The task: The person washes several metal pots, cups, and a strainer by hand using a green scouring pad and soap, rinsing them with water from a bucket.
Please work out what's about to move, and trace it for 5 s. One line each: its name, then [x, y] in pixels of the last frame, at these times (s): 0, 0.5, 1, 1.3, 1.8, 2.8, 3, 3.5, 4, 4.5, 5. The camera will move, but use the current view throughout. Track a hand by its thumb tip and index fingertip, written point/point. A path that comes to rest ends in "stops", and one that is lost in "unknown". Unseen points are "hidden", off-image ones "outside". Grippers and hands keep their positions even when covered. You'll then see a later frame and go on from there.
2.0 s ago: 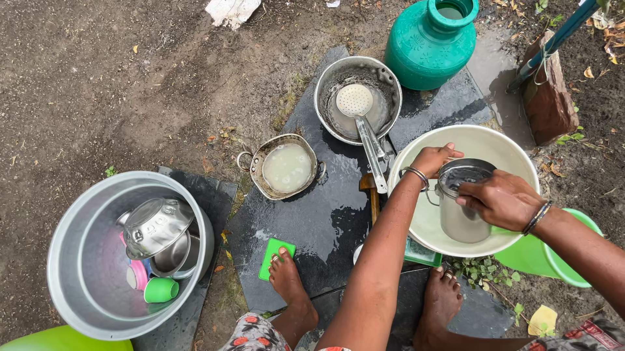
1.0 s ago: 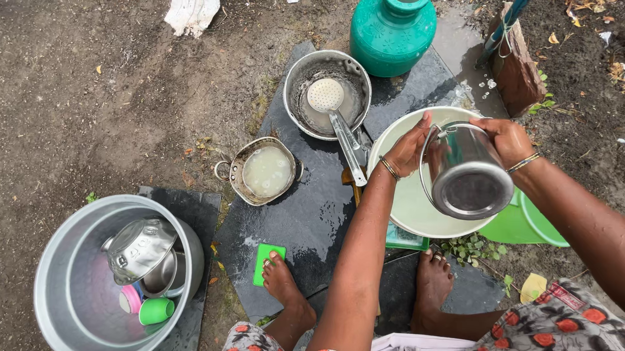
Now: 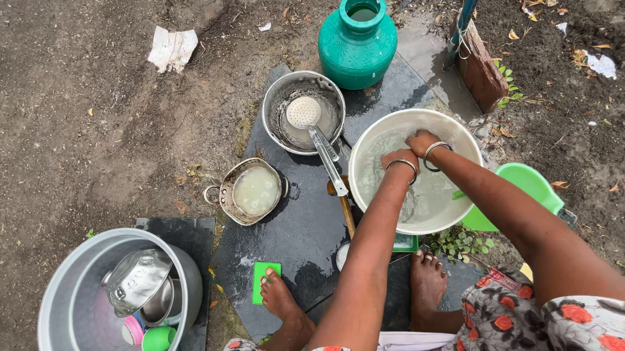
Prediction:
steel can with wire handle: [402, 185] [416, 183] [434, 196] [422, 168] [340, 170] [116, 327] [128, 327] [124, 324] stops
green plastic jug: [513, 198] [513, 198] [513, 198] [513, 198] [513, 198] [513, 198] [513, 198] [513, 198] [513, 198] [513, 198] [519, 136]
left hand: [413, 170]/[407, 161] [398, 137]/[393, 149] [391, 147]/[397, 164] [366, 143]/[381, 146] [270, 146]/[292, 161] [137, 326]/[133, 328] [149, 322]/[147, 319] [167, 245]/[167, 236] [337, 236]/[333, 227] [377, 258]/[362, 251] [374, 248]/[357, 237]
right hand: [401, 141]/[410, 141] [411, 182]/[405, 143] [419, 181]/[413, 172] [446, 148]/[436, 155] [412, 172]/[409, 163] [379, 196]/[397, 188] [374, 201]/[390, 191] [378, 193]/[394, 180] [394, 179]/[404, 163] [404, 198]/[407, 181] [514, 138]/[543, 86]

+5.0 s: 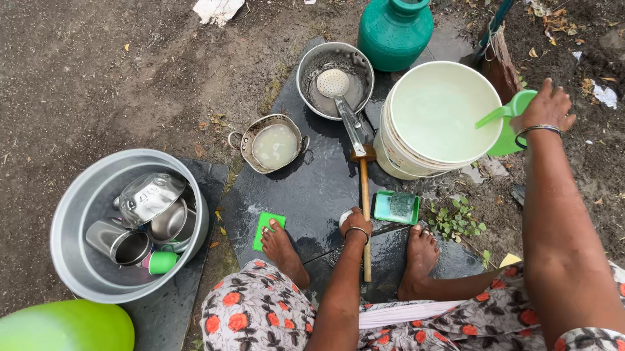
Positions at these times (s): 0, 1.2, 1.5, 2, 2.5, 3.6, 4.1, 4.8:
long-handled wooden masher: [365, 207] [355, 202] [329, 195] [316, 200] [299, 198] [265, 177] [271, 157] [271, 213]
green plastic jug: [515, 122] [422, 108] [443, 81] [364, 191] [343, 166] [341, 172] [357, 162] [345, 165]
left hand: [370, 221]/[355, 211] [364, 156]/[353, 157] [338, 160]/[336, 165] [331, 181]/[331, 186] [310, 155]/[306, 153] [301, 162]/[294, 152] [302, 157]/[301, 154] [311, 173]/[304, 174]
right hand: [510, 126]/[539, 82] [410, 135]/[408, 132] [447, 120]/[448, 113] [389, 201]/[378, 191] [373, 183]/[359, 178] [366, 185]/[360, 181] [353, 186]/[351, 178] [301, 162]/[300, 154]

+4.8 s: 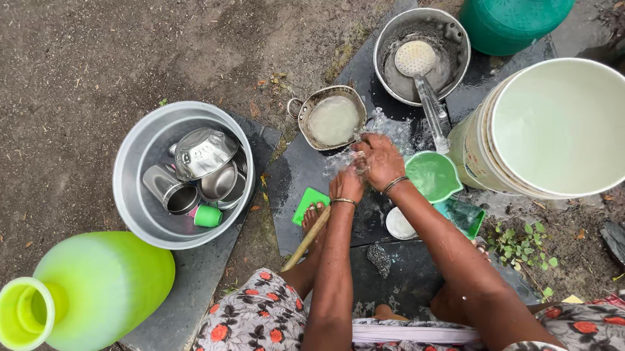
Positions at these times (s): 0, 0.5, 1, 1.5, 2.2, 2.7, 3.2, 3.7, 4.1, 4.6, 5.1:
long-handled wooden masher: [327, 213] [343, 203] [350, 197] [379, 163] [343, 207] [369, 186] [327, 202] [347, 176] [329, 192] [336, 182] [399, 149]
left hand: [370, 171]/[361, 167] [384, 170]/[372, 166] [386, 154]/[375, 149] [390, 166]/[385, 159] [384, 160]/[374, 155] [396, 177]/[393, 175] [380, 155]/[368, 159] [384, 154]/[379, 138] [392, 158]/[385, 150] [395, 163]/[389, 151] [331, 166]/[317, 175]
right hand: [365, 157]/[365, 147] [377, 139]/[372, 144] [400, 132]/[402, 121] [376, 151]/[386, 128] [375, 143]/[393, 114] [381, 156]/[390, 128] [434, 165]/[427, 161] [392, 127]/[382, 106] [384, 138]/[394, 124] [397, 144]/[394, 128] [436, 121]/[451, 100]

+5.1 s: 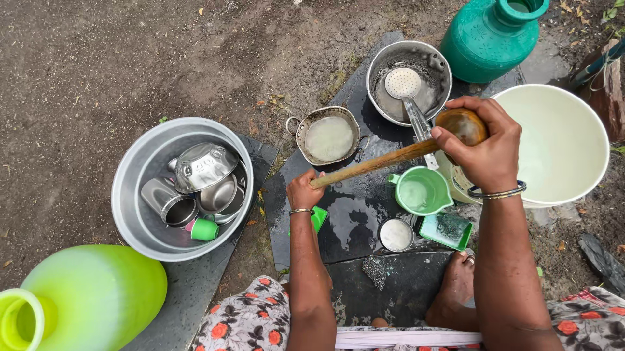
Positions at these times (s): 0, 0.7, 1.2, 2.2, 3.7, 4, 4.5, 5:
long-handled wooden masher: [400, 155] [332, 205] [370, 146] [427, 230] [377, 200] [368, 172] [359, 189] [414, 232]
left hand: [331, 172]/[317, 180] [378, 179]/[368, 173] [384, 160]/[381, 142] [361, 211]/[350, 217] [377, 196]/[364, 193] [376, 177]/[367, 172] [372, 167]/[372, 156] [398, 182]/[398, 170]
right hand: [439, 127]/[453, 108] [428, 177]/[424, 176] [377, 141]/[376, 114] [453, 184]/[492, 130] [377, 173]/[383, 147] [427, 174]/[422, 174] [395, 159]/[383, 145] [407, 219]/[401, 148]

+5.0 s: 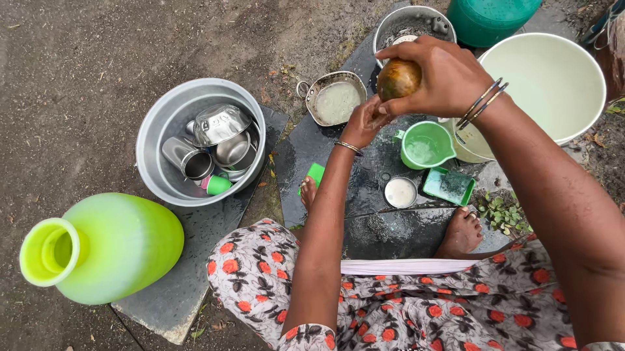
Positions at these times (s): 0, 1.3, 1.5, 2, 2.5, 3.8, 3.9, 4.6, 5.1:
long-handled wooden masher: [391, 96] [205, 153] [212, 147] [200, 145] stops
small round steel lid: [400, 192] [400, 192] [400, 192] [396, 191] [359, 166] [348, 137] [354, 140] [356, 151] [359, 146]
left hand: [391, 117]/[392, 108] [262, 148]/[272, 152] [245, 155]/[257, 146] [393, 197]/[393, 195] [365, 182]/[366, 181] [354, 152]/[355, 151] [355, 155]/[356, 157] [346, 142]/[351, 151] [340, 133]/[353, 128]
right hand: [391, 112]/[384, 52] [414, 88]/[424, 54] [409, 100]/[417, 71] [399, 143]/[398, 142] [419, 144]/[413, 144] [400, 141]/[393, 142] [380, 141]/[373, 139] [416, 147]/[413, 145] [345, 117]/[346, 108]

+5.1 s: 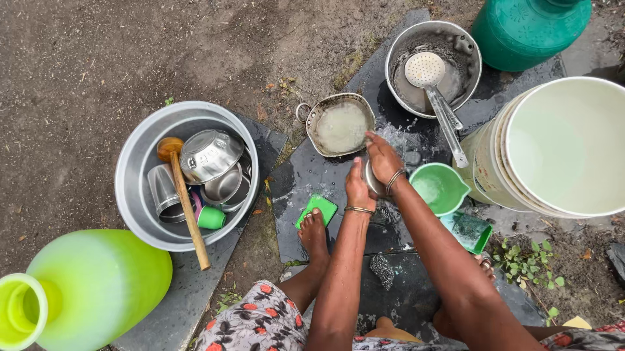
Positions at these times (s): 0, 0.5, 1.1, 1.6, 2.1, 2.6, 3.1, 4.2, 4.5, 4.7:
small round steel lid: [374, 176] [382, 163] [382, 164] [385, 161] [371, 159] [378, 161] [382, 154] [371, 154] [385, 174] [368, 168]
left hand: [354, 161]/[368, 153] [354, 146]/[365, 147] [356, 156]/[371, 142] [350, 161]/[364, 143] [348, 149]/[362, 140] [366, 152]/[381, 144] [360, 146]/[379, 141] [361, 163]/[361, 168] [377, 183]/[379, 179] [354, 156]/[356, 158]
right hand: [361, 149]/[363, 134] [386, 141]/[376, 150] [444, 164]/[440, 161] [374, 177]/[376, 155] [350, 189]/[365, 141] [369, 187]/[368, 178] [376, 179]/[377, 173] [440, 169]/[434, 163] [397, 175]/[386, 158] [422, 150]/[405, 135]

